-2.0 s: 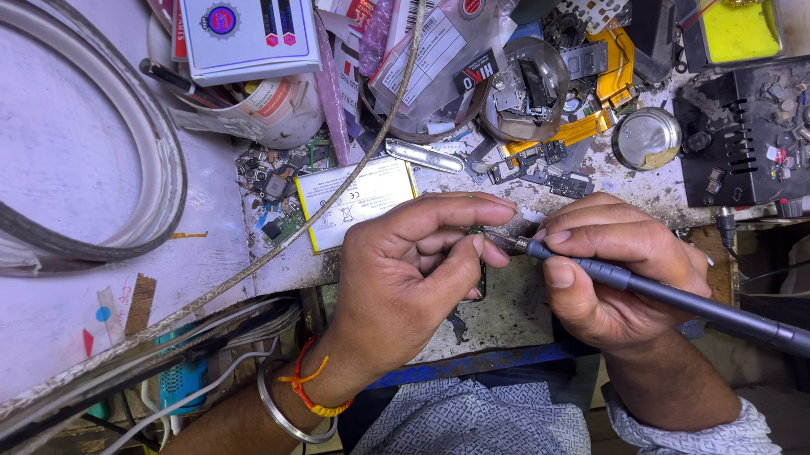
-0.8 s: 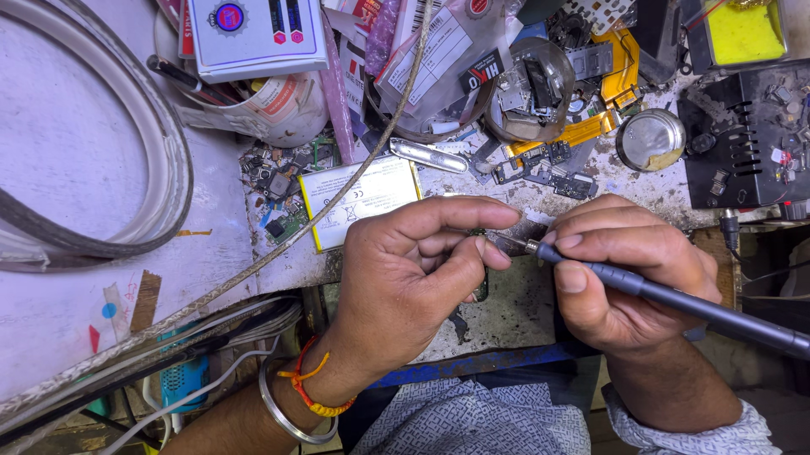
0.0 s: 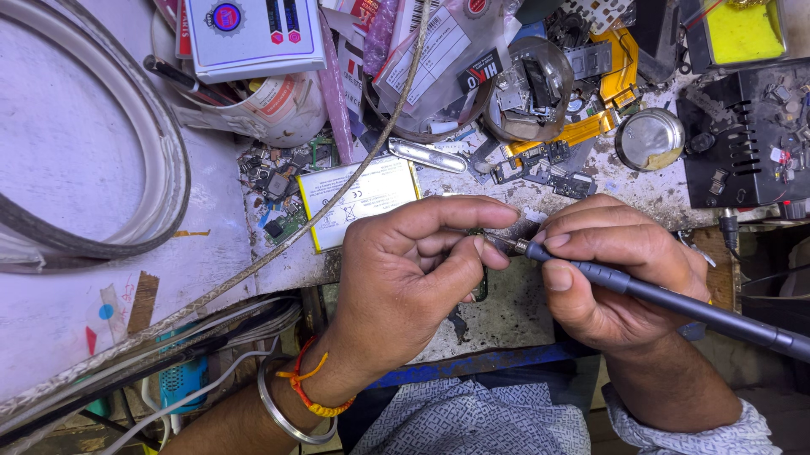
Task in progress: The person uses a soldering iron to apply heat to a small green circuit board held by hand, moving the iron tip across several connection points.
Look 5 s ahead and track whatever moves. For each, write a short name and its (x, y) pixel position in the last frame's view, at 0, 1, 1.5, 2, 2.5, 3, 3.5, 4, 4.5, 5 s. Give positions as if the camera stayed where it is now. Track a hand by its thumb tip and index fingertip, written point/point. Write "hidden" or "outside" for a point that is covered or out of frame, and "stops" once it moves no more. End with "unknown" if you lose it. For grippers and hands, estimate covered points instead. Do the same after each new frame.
dark blue soldering iron: (647, 291) (647, 291) (646, 291) (647, 291) (669, 300) (663, 300) (672, 302) (653, 299) stops
small green circuit board: (476, 233) (474, 233) (473, 233) (474, 234) (474, 216) (475, 217) stops
left hand: (484, 244)/(506, 214) (480, 245)/(506, 216) (480, 247)/(505, 218) (480, 247)/(504, 218) (470, 226)/(489, 186) (474, 230)/(494, 190) (479, 231)/(500, 197) (480, 236)/(499, 198) stops
right hand: (551, 261)/(574, 237) (549, 258)/(572, 238) (548, 258)/(572, 236) (551, 258)/(573, 237) (575, 262)/(600, 241) (568, 266)/(594, 244) (578, 265)/(605, 245) (558, 263)/(584, 242) stops

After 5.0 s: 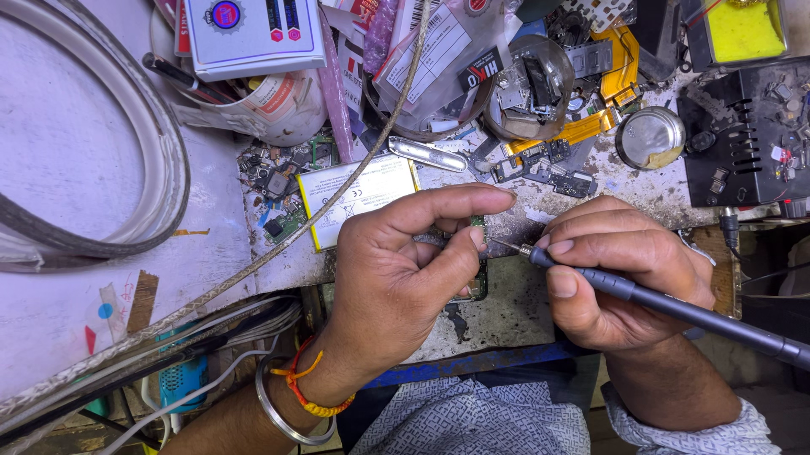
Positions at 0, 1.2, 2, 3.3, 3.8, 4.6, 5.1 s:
dark blue soldering iron: (652, 300) (651, 299) (650, 301) (618, 283) stops
small green circuit board: (477, 222) (476, 224) (476, 226) (519, 227) (513, 227) (514, 242) (520, 245)
left hand: (480, 238)/(502, 198) (479, 242)/(501, 200) (478, 244)/(500, 202) (502, 244)/(518, 216) (502, 250)/(508, 236) (504, 258)/(510, 251) (502, 250)/(515, 242)
right hand: (555, 264)/(580, 242) (554, 264)/(578, 242) (554, 266)/(577, 244) (536, 240)/(575, 225) (536, 236)/(573, 220) (534, 242)/(576, 236) (536, 240)/(581, 231)

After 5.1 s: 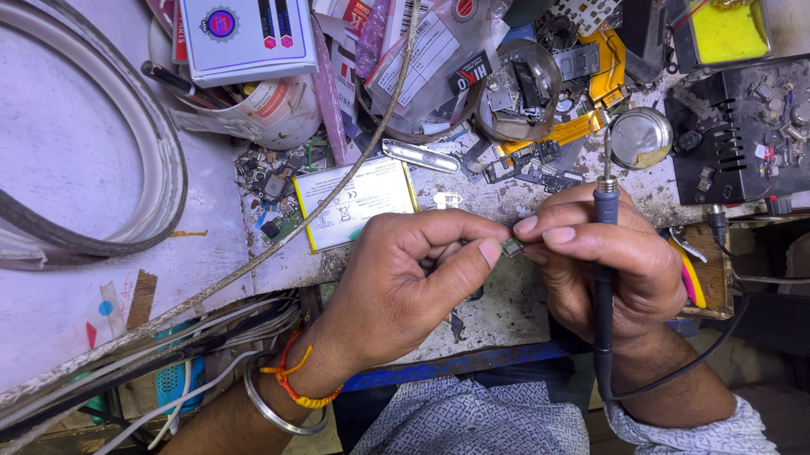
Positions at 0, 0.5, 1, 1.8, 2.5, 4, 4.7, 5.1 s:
dark blue soldering iron: (604, 278) (610, 281) (603, 282) (599, 266) (602, 270) (652, 292) (637, 279) (627, 278)
small green circuit board: (509, 248) (508, 246) (498, 241) (498, 226) (478, 229) (460, 223) stops
left hand: (491, 252)/(504, 245) (486, 240)/(510, 230) (476, 232)/(503, 221) (488, 234)/(481, 212) (468, 230)/(483, 217) (463, 238)/(492, 190) (463, 232)/(492, 196) (463, 235)/(494, 200)
right hand: (524, 243)/(566, 233) (530, 248)/(575, 238) (525, 247)/(567, 238) (522, 241)/(558, 217) (530, 249)/(563, 220) (567, 266)/(580, 238) (552, 250)/(559, 228) (541, 248)/(548, 226)

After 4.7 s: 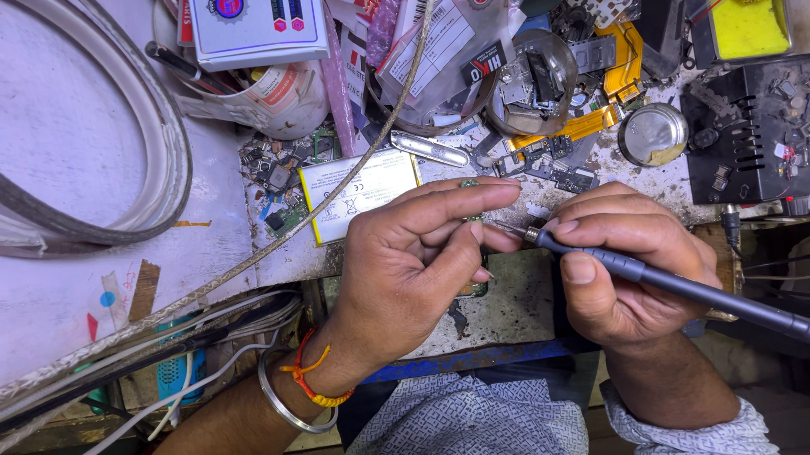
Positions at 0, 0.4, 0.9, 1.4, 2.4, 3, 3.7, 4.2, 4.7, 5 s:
dark blue soldering iron: (659, 279) (648, 278) (646, 277) (644, 276) (643, 281) (644, 281) (642, 288) stops
small green circuit board: (472, 219) (471, 220) (472, 222) (472, 223) (472, 225) (473, 225) (477, 229) stops
left hand: (477, 228)/(509, 190) (477, 230)/(510, 195) (477, 231)/(509, 199) (476, 232)/(510, 198) (476, 237)/(510, 203) (475, 239)/(510, 202) (480, 245)/(517, 208) stops
right hand: (571, 248)/(577, 225) (559, 245)/(566, 223) (556, 246)/(563, 223) (554, 246)/(561, 224) (549, 248)/(558, 226) (550, 250)/(558, 227) (544, 256)/(553, 233) (545, 259)/(555, 236) (549, 259)/(557, 236) (551, 256)/(559, 236)

